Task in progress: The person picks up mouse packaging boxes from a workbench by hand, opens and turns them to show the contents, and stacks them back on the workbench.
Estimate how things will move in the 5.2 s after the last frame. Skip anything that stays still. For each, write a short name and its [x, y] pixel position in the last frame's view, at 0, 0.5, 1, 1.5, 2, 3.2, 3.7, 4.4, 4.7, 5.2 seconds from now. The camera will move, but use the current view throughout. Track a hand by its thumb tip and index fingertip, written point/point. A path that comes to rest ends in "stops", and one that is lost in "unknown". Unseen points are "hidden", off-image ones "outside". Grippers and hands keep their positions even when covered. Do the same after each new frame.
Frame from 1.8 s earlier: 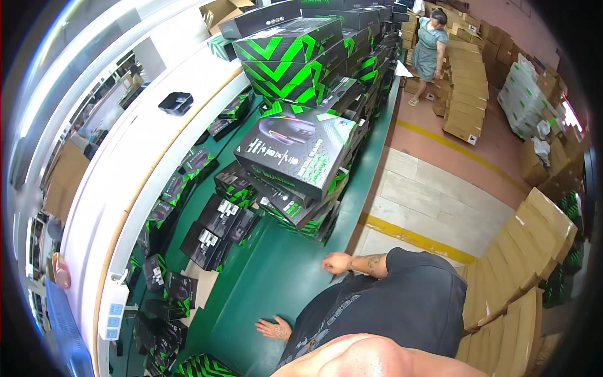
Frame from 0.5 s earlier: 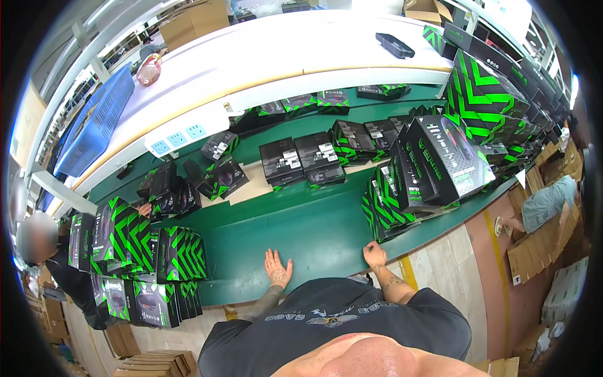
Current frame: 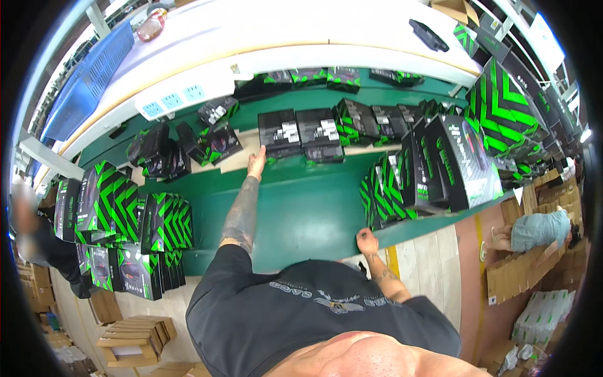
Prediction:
black and green mouse box: [279, 130] [269, 136] [308, 225] [308, 221] [306, 227] [298, 214] [194, 150] stops
black and green mouse box: hidden [276, 139] [276, 139] [276, 139] [276, 139] [276, 139] [276, 139] [254, 133] [299, 217] [307, 224]
left hand: [264, 147]/[255, 156] [269, 148]/[253, 145] [315, 251]/[307, 225] [294, 238]/[284, 230] [272, 257]/[274, 241] [282, 217]/[279, 215] [251, 164]/[240, 174] [255, 149]/[240, 146] [317, 244]/[321, 237] [301, 251]/[285, 223]
right hand: [357, 234]/[360, 233] [351, 230]/[352, 234] [320, 227]/[327, 217] [327, 228]/[328, 221] [328, 245]/[328, 227] [332, 229]/[323, 230] [330, 229]/[323, 231] [330, 229]/[323, 232] [321, 220]/[310, 225] [325, 220]/[315, 223]

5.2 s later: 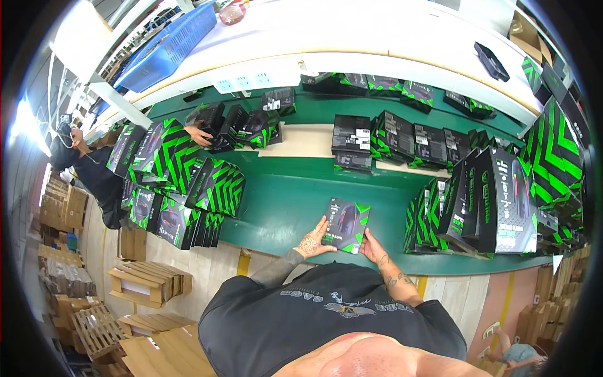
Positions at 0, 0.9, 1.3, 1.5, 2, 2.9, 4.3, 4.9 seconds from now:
black and green mouse box: [346, 225] [352, 219] [356, 217] [356, 218] [354, 215] [254, 144] stops
stack of black and green mouse boxes: [351, 140] [351, 140] [351, 140] [351, 140] [351, 140] [351, 140] [331, 137] [365, 136]
stack of black and green mouse boxes: [392, 137] [392, 137] [392, 137] [392, 137] [392, 137] [392, 137] [523, 198] [527, 188]
left hand: [334, 250]/[328, 220] [340, 245]/[326, 215] [361, 243]/[350, 215] [391, 250]/[397, 224] [361, 237]/[360, 210] [305, 148]/[297, 146] [331, 144]/[334, 141] [361, 137]/[356, 136]

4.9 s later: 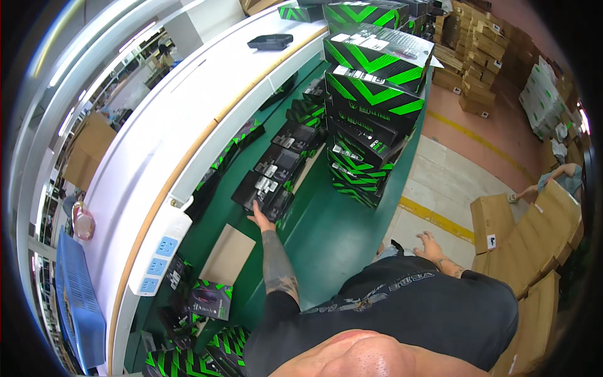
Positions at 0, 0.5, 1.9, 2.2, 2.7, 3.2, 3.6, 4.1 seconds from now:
stack of black and green mouse boxes: [261, 195] [262, 193] [348, 214] [348, 211] [347, 215] [341, 222] [345, 217] [346, 212]
left hand: [254, 202]/[250, 206] [252, 204]/[256, 200] [356, 231]/[337, 238] [355, 225]/[332, 235] [353, 230]/[341, 230] [347, 234]/[334, 236] [353, 232]/[338, 232] [356, 229]/[337, 234]
right hand: [416, 252]/[419, 236] [429, 241]/[435, 235] [420, 237]/[419, 240] [412, 228]/[413, 231] [398, 227]/[400, 229] [382, 235]/[385, 234] [388, 229]/[384, 233] [380, 217]/[379, 220]

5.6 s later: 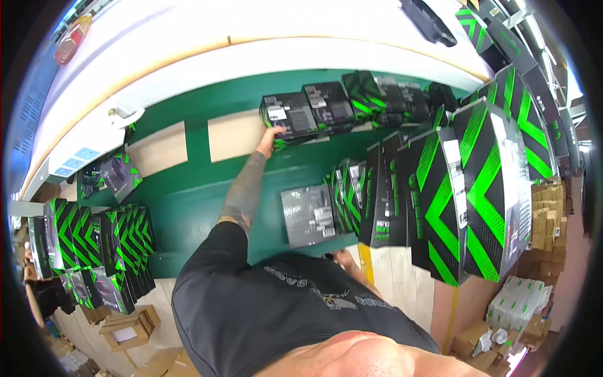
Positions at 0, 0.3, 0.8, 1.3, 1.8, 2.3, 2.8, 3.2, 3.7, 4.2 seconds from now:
stack of black and green mouse boxes: [288, 117] [268, 179] [313, 217] [313, 217] [313, 217] [313, 217] hidden hidden hidden hidden
black and green mouse box: [329, 104] [329, 104] [329, 104] [329, 110] [325, 102] [269, 194] [313, 203] [323, 202] stops
black and green mouse box: [364, 91] [364, 91] [364, 91] [364, 91] [364, 91] [364, 91] [364, 91] [364, 91] [375, 117] [316, 92]
left hand: [282, 128]/[280, 125] [251, 207]/[252, 200] [280, 193]/[263, 180] [312, 106]/[319, 111] [313, 106]/[317, 107] [235, 210]/[237, 205] [266, 208]/[283, 201] [266, 154]/[256, 140] [359, 122]/[349, 105] [302, 94]/[296, 95]
right hand: [333, 253]/[333, 255] [331, 262]/[330, 262] [332, 256]/[330, 258] [341, 266]/[338, 264] [344, 259]/[340, 260] [335, 268]/[336, 268] [329, 256]/[321, 253] [328, 262]/[322, 257] [345, 266]/[340, 266] [338, 266]/[337, 266]

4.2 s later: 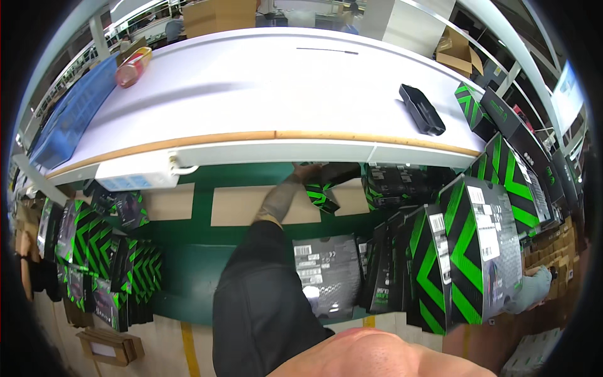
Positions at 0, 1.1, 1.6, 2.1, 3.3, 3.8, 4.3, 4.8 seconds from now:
black and green mouse box: [334, 174] [285, 174] [291, 179] [227, 273] [228, 310] [216, 266] [178, 212] [178, 212]
black and green mouse box: [322, 198] [269, 208] [269, 208] [269, 208] [269, 208] [269, 208] [257, 208] [264, 214]
left hand: [322, 175]/[316, 175] [262, 215]/[252, 215] [278, 171]/[277, 173] [224, 304]/[217, 278] [171, 312]/[205, 287] [198, 283]/[203, 271] [256, 216]/[252, 220] [251, 230]/[238, 213]
right hand: [341, 339]/[339, 339] [288, 335]/[288, 333] [297, 356]/[295, 355] [248, 292]/[249, 278] [261, 330]/[249, 297] [251, 287]/[247, 285] [255, 317]/[262, 312] [269, 318]/[275, 315]

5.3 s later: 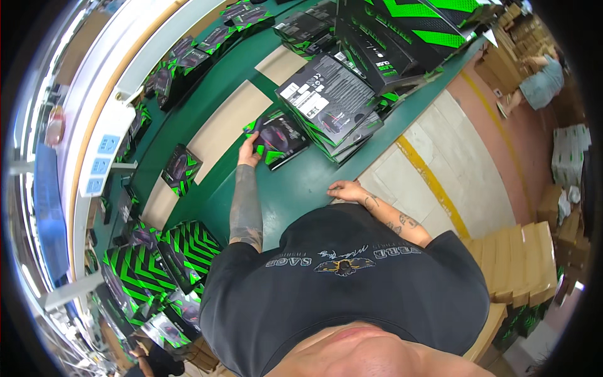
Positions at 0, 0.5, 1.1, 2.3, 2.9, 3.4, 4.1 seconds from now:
black and green mouse box: [328, 99] [328, 99] [328, 99] [328, 99] [294, 131] [279, 211] [280, 221]
black and green mouse box: [278, 139] [278, 200] [271, 215] [212, 172] stops
left hand: [253, 130]/[257, 131] [245, 190]/[240, 178] [250, 193]/[236, 186] [221, 143]/[199, 143] [251, 167]/[227, 137] [251, 192]/[229, 173] [237, 204]/[226, 169]
right hand: [328, 194]/[332, 191] [310, 180]/[299, 181] [295, 172]/[283, 179] [330, 171]/[325, 165] [365, 153]/[327, 164] [313, 182]/[292, 187] [322, 197]/[290, 191]

